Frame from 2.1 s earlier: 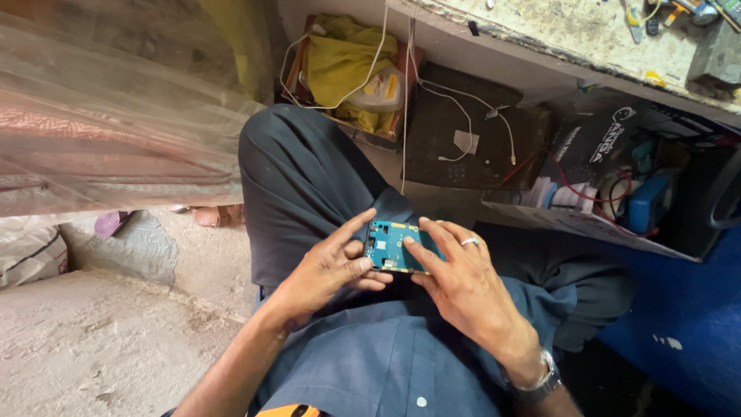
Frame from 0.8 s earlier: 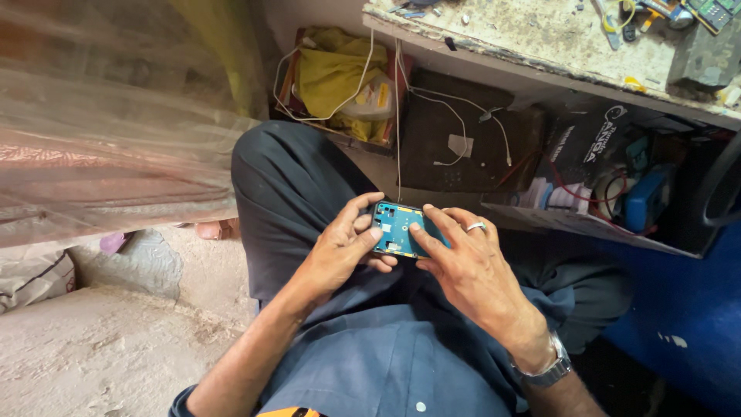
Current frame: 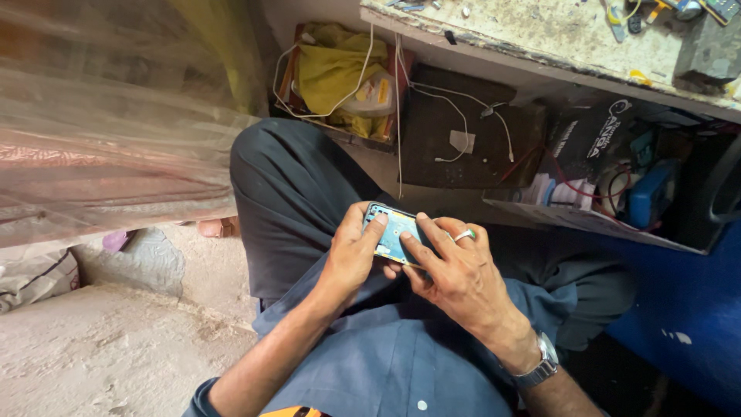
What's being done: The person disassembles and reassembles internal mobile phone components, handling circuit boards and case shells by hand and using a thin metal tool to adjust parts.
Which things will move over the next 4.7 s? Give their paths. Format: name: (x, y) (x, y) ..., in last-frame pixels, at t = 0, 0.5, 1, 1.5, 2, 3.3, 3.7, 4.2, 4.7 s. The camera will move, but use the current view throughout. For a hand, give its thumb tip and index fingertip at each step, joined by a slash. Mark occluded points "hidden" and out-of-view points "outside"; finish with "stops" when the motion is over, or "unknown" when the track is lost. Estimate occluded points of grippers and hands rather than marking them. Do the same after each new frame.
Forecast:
opened phone with teal circuit board: (402, 237) (402, 242) (401, 246) (408, 257) (406, 265) (403, 280) (408, 271) (409, 272) (395, 252)
left hand: (381, 214)/(388, 212) (378, 218)/(392, 221) (373, 219)/(385, 229) (379, 230)/(392, 228) (389, 253)/(386, 217) (392, 259)/(394, 248) (380, 247)/(390, 231) (371, 243)/(386, 234) (383, 246)/(373, 211)
right hand: (413, 267)/(406, 234) (404, 274)/(402, 238) (426, 256)/(433, 219) (439, 257)/(429, 249) (430, 260)/(423, 247) (423, 266)/(415, 251) (436, 256)/(427, 243) (439, 257)/(430, 240) (418, 275)/(413, 263)

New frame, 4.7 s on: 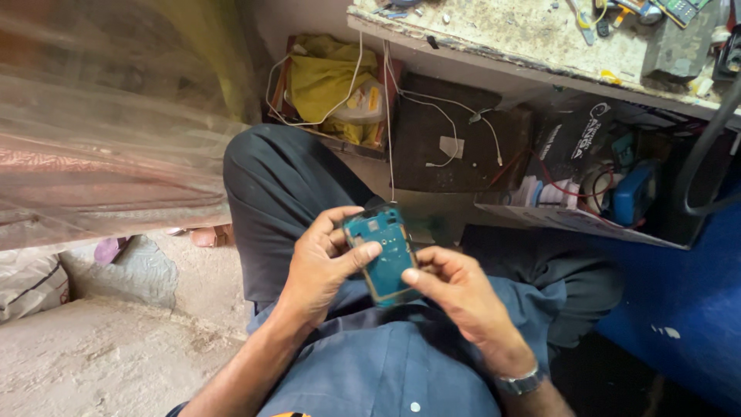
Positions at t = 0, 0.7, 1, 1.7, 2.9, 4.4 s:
opened phone with teal circuit board: (386, 253) (380, 258) (382, 260) (381, 261) (388, 266) (459, 93)
thin metal spudger: (581, 20) (581, 20) (581, 20) (581, 20) (581, 20) outside
left hand: (373, 246)/(364, 213) (387, 268)/(391, 257) (390, 269)/(396, 257) (389, 269)/(394, 255) (378, 259)/(382, 252) (449, 97)/(447, 81)
right hand: (409, 274)/(404, 263) (410, 268)/(405, 273) (409, 267)/(403, 267) (407, 269)/(411, 246) (458, 220)/(460, 205) (630, 47)/(614, 47)

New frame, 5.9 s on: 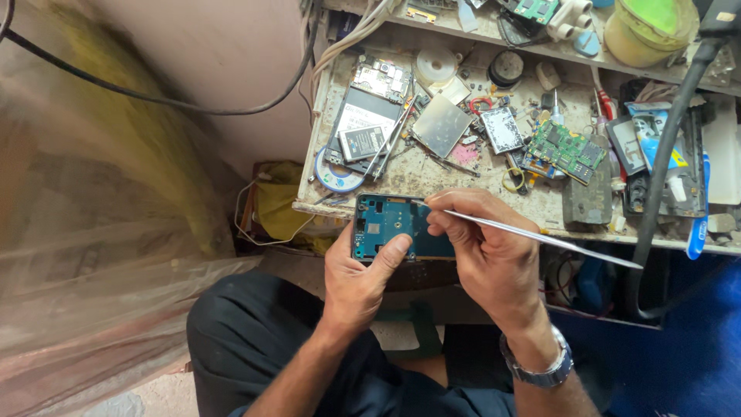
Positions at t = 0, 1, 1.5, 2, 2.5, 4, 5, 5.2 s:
opened phone with teal circuit board: (408, 229) (406, 230) (407, 231) (408, 237) (425, 269) (439, 367) (428, 377) (429, 378)
thin metal spudger: (527, 233) (527, 230) (487, 284) (543, 278) (533, 250) (515, 325) (504, 322) (505, 323)
left hand: (404, 241)/(399, 224) (402, 244)/(399, 228) (403, 245)/(400, 227) (401, 245)/(400, 233) (408, 276)/(408, 256) (421, 358)/(424, 340) (414, 368)/(414, 344) (415, 367)/(415, 347)
right hand: (432, 213)/(433, 202) (431, 213)/(430, 202) (429, 219)/(426, 214) (446, 235)/(450, 223) (496, 254)/(487, 236) (466, 352)/(461, 335) (466, 358)/(456, 347) (467, 358)/(456, 345)

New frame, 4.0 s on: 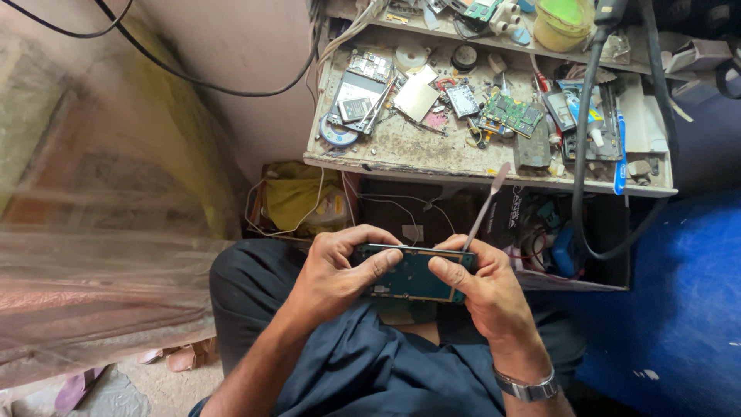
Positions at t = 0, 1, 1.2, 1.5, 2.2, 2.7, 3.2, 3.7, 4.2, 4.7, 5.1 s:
opened phone with teal circuit board: (415, 273) (406, 281) (406, 282) (406, 282) (407, 280) (410, 262) (398, 277) (410, 252) (407, 259) (408, 258) (412, 254)
thin metal spudger: (474, 232) (465, 230) (466, 231) (465, 231) (465, 229) (471, 227) (457, 241) (462, 244) (457, 252) stops
left hand: (397, 258)/(400, 250) (391, 265)/(391, 250) (392, 265)/(392, 252) (391, 264)/(391, 252) (392, 262)/(394, 250) (385, 253)/(387, 243) (374, 246)/(380, 253) (390, 261)/(389, 245) (392, 267)/(393, 256) (400, 289)/(400, 287) (402, 298)/(407, 295)
right hand: (437, 263)/(433, 253) (438, 268)/(430, 264) (439, 268)/(430, 262) (437, 267)/(429, 263) (438, 267)/(430, 262) (441, 259)/(433, 249) (436, 268)/(429, 259) (439, 248)/(431, 246) (423, 272)/(424, 269) stops

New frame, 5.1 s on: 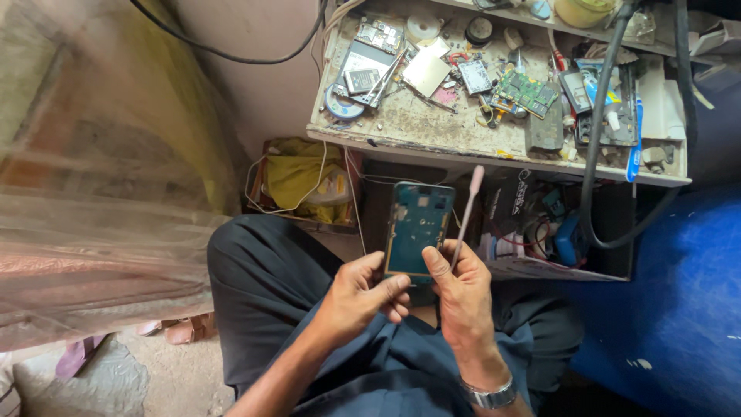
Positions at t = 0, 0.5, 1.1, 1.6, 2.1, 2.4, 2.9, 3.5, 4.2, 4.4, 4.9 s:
opened phone with teal circuit board: (417, 235) (393, 228) (395, 266) (403, 280) (401, 280) (398, 270) (389, 257) (389, 257) (380, 269) stops
thin metal spudger: (461, 236) (446, 243) (447, 212) (439, 214) (436, 215) (436, 214) (437, 240) (432, 239) (414, 244) (415, 251) (414, 244)
left hand: (404, 279)/(410, 276) (385, 238)/(385, 213) (382, 232)/(386, 221) (392, 237)/(396, 234) (383, 238)/(393, 233) (378, 230)/(384, 221) (360, 224)/(371, 216) (361, 225)/(370, 214) (370, 250)/(379, 224) (372, 255)/(383, 225) (375, 259)/(378, 232)
right hand: (430, 251)/(427, 250) (420, 267)/(420, 258) (420, 230)/(419, 225) (420, 230)/(415, 230) (419, 229)/(414, 230) (421, 231)/(414, 225) (408, 256)/(417, 240) (410, 255)/(415, 240) (405, 268)/(398, 256) (405, 268)/(399, 263) (409, 261)/(402, 259)

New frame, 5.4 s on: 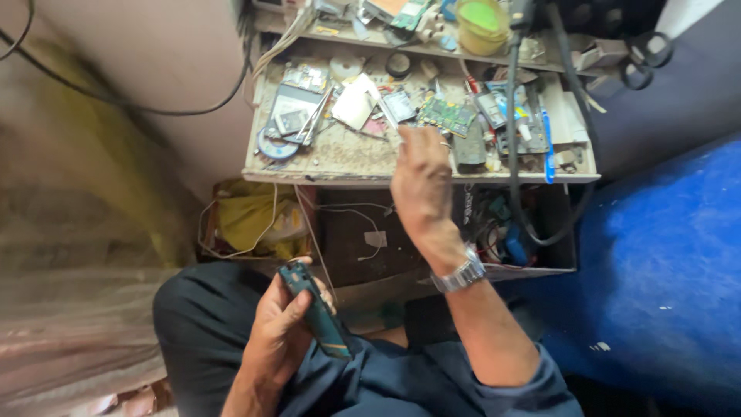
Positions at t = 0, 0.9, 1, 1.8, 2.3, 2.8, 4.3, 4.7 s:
opened phone with teal circuit board: (316, 310) (349, 308) (360, 316) (344, 277) (336, 274) stops
thin metal spudger: (399, 131) (384, 129) stops
green circuit board: (447, 115) (447, 115) (447, 115) (447, 115) (447, 115) (481, 59) (437, 112) (437, 112)
left hand: (305, 295)/(309, 262) (334, 306)/(332, 292) (339, 313)/(342, 302) (330, 281)/(334, 271) (324, 276)/(328, 267) (325, 275)/(329, 267) (323, 280)/(324, 271) (322, 280)/(324, 273)
right hand: (401, 146)/(401, 129) (376, 327)/(371, 306) (390, 327)/(385, 303) (537, 139)/(544, 121) (491, 121)/(506, 95) (478, 82)/(497, 57) (491, 127)/(510, 105) (563, 106)/(564, 97)

